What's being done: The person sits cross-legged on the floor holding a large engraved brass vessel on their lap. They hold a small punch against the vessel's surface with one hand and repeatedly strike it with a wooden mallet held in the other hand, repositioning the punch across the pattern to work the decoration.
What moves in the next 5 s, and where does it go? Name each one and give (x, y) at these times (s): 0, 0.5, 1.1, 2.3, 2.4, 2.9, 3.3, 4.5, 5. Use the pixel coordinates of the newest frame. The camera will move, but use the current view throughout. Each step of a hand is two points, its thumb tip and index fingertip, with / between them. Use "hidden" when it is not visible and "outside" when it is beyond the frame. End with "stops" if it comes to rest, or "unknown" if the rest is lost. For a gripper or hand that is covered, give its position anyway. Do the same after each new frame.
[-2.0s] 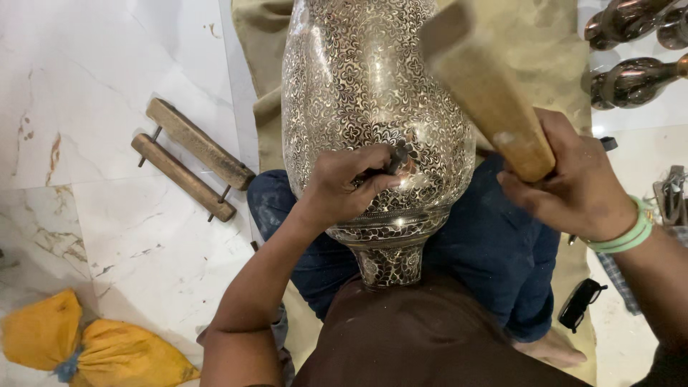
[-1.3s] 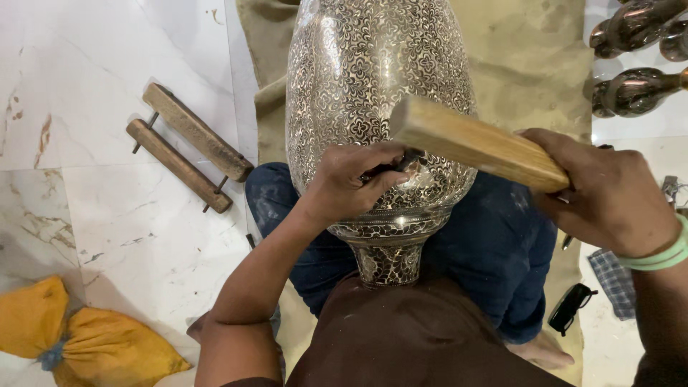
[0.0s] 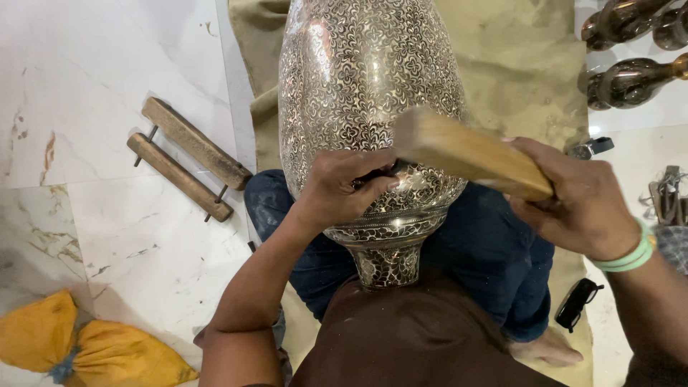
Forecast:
wooden mallet: (475, 157) (597, 94) (466, 133) (484, 89) (472, 118) (473, 129) (474, 132) (465, 133) (459, 101)
small dark metal punch: (385, 171) (386, 149) (365, 149) (377, 145) (379, 144) (383, 147) (384, 149) (383, 145) (370, 139)
left hand: (394, 180)/(396, 156) (384, 174)/(382, 149) (376, 169)/(372, 146) (385, 165)/(377, 139) (385, 165)/(379, 138) (387, 164)/(383, 137) (388, 164)/(386, 137) (387, 161)/(385, 129) (381, 159)/(375, 133)
right hand: (511, 199)/(507, 139) (511, 170)/(539, 106) (513, 186)/(500, 117) (528, 168)/(516, 102) (531, 160)/(508, 94) (541, 169)/(511, 105) (551, 168)/(517, 110) (516, 173)/(500, 117) (511, 156)/(493, 86)

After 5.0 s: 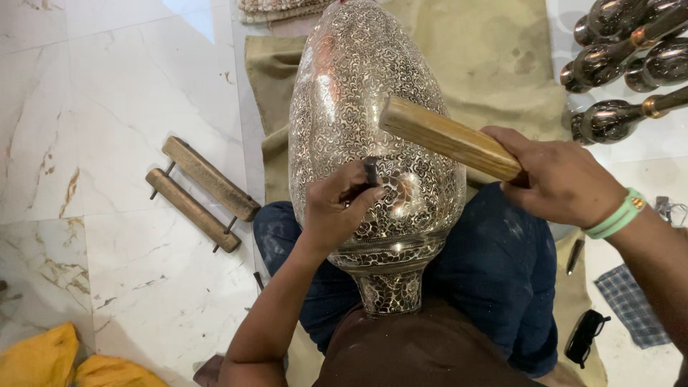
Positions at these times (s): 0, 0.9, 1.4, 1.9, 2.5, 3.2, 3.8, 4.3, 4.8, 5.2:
wooden mallet: (453, 139) (455, 152) (476, 107) (460, 143) (469, 135) (478, 162) (532, 173) (476, 106) (466, 138) (543, 119)
small dark metal punch: (371, 173) (377, 175) (378, 168) (381, 168) (383, 168) (367, 165) (392, 168) (388, 171) stops
left hand: (382, 191)/(376, 167) (386, 190)/(376, 162) (386, 189)/(377, 162) (387, 185)/(379, 161) (388, 186)/(385, 159) (376, 182)/(375, 167) (389, 193)/(395, 159) (383, 197)/(386, 165) stops
right hand: (505, 188)/(482, 126) (533, 182)/(493, 125) (508, 185)/(490, 121) (523, 182)/(493, 124) (518, 185)/(496, 116) (513, 214)/(509, 147) (483, 224)/(504, 199) (477, 191)/(476, 130) (481, 207)/(495, 155) (484, 178)/(508, 115)

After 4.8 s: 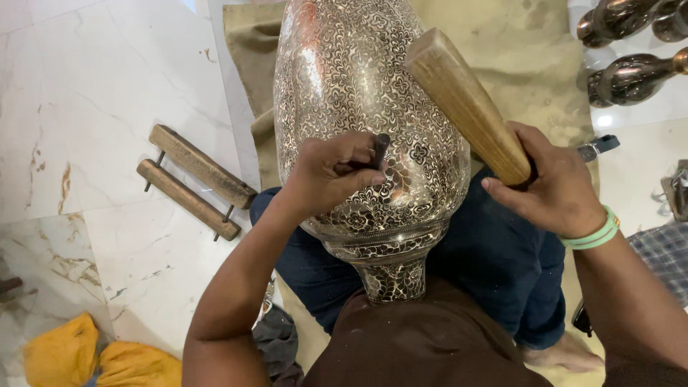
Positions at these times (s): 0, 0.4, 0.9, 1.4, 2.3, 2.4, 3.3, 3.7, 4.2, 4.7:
wooden mallet: (470, 109) (558, 87) (478, 91) (479, 130) (490, 133) (495, 129) (482, 146) (471, 160) (478, 148) (534, 118)
small dark metal punch: (380, 151) (384, 153) (387, 152) (395, 153) (400, 154) (401, 155) (409, 155) (409, 161) (409, 152) (410, 151)
left hand: (380, 178)/(380, 150) (384, 181)/(384, 152) (383, 178)/(385, 145) (392, 176)/(392, 151) (397, 176)/(400, 150) (395, 176)/(399, 148) (400, 175)/(417, 154) (400, 180)/(417, 155) (398, 178)/(414, 149) (402, 175)/(417, 144)
right hand: (487, 184)/(502, 126) (490, 156)/(516, 83) (496, 177)/(493, 117) (528, 188)/(528, 131) (514, 206)/(513, 140) (513, 191)/(523, 128) (486, 206)/(507, 153) (486, 214)/(497, 165) (489, 208)/(509, 158) (487, 194)/(502, 172)

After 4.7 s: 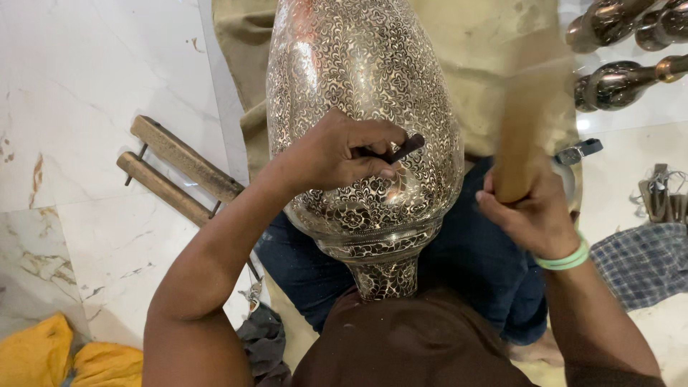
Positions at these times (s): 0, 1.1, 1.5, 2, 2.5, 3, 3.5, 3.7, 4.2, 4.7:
wooden mallet: (525, 120) (496, 140) (517, 148) (460, 159) (505, 153) (468, 175) (513, 178) (591, 208) (475, 180) (544, 185)
small dark metal punch: (404, 149) (409, 152) (409, 154) (404, 157) (416, 162) (416, 164) (421, 165) (425, 165) (420, 165) (427, 164)
left hand: (396, 174)/(411, 143) (397, 172)/(409, 142) (396, 172)/(411, 147) (396, 172)/(412, 152) (398, 174)/(423, 153) (397, 181)/(419, 159) (400, 181)/(429, 156) stops
right hand: (477, 194)/(492, 173) (492, 201)/(513, 151) (483, 204)/(511, 158) (476, 218)/(486, 167) (471, 221)/(500, 179) (465, 230)/(481, 187) (469, 222)/(496, 200) (485, 217)/(533, 190) (473, 224)/(489, 186) (475, 219)/(514, 182)

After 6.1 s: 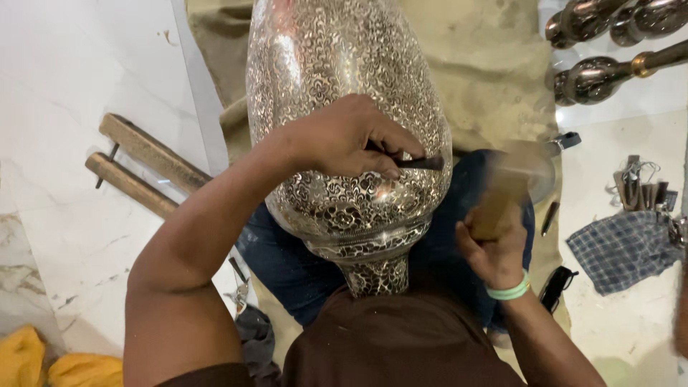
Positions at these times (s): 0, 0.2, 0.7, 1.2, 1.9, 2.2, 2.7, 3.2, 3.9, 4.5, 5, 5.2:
wooden mallet: (505, 193) (478, 192) (524, 201) (507, 189) (477, 207) (525, 213) (534, 221) (500, 214) (468, 203) (478, 175) (446, 163) (450, 166)
small dark metal punch: (418, 163) (418, 164) (413, 165) (415, 176) (414, 177) (412, 178) (412, 180) (413, 179) (409, 174) (403, 163) stops
left hand: (396, 177)/(423, 158) (396, 178)/(421, 158) (395, 185)/(413, 153) (401, 194)/(423, 163) (399, 195)/(419, 168) (398, 195)/(418, 170) (397, 192)/(419, 172) (397, 194)/(417, 173) (394, 190)/(412, 171) (392, 185)/(403, 157) stops
right hand: (460, 223)/(478, 201) (459, 224)/(479, 199) (462, 222)/(492, 207) (460, 233)/(492, 206) (464, 260)/(494, 219) (465, 257)/(476, 247) (471, 256)/(509, 224) (466, 258)/(504, 217) (461, 252)/(489, 204) (451, 221)/(469, 191) (466, 218)/(470, 167) (467, 219)/(473, 169)

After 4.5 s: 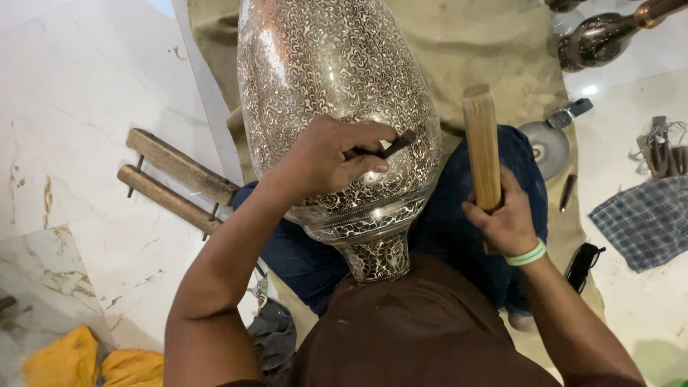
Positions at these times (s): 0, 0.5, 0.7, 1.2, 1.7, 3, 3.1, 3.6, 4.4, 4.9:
wooden mallet: (484, 153) (446, 143) (450, 145) (509, 138) (503, 153) (534, 133) (509, 158) (460, 126) (422, 108) (423, 113)
small dark metal punch: (397, 145) (391, 149) (392, 148) (396, 147) (397, 148) (388, 143) (387, 144) (365, 131) (373, 137) (373, 139)
left hand: (388, 167)/(396, 139) (389, 167)/(397, 136) (388, 167)/(396, 135) (389, 170)/(398, 142) (388, 169)/(397, 142) (380, 162)/(386, 140) (375, 164)/(384, 144) (372, 156)/(361, 130) (377, 156)/(368, 126) (378, 157)/(372, 130)
right hand: (460, 202)/(476, 171) (473, 197)/(471, 144) (474, 198)/(473, 145) (481, 199)/(495, 153) (484, 200)/(499, 158) (485, 184)/(509, 140) (476, 194)/(488, 152) (459, 179)/(474, 136) (485, 153)/(465, 88) (476, 156)/(462, 87)

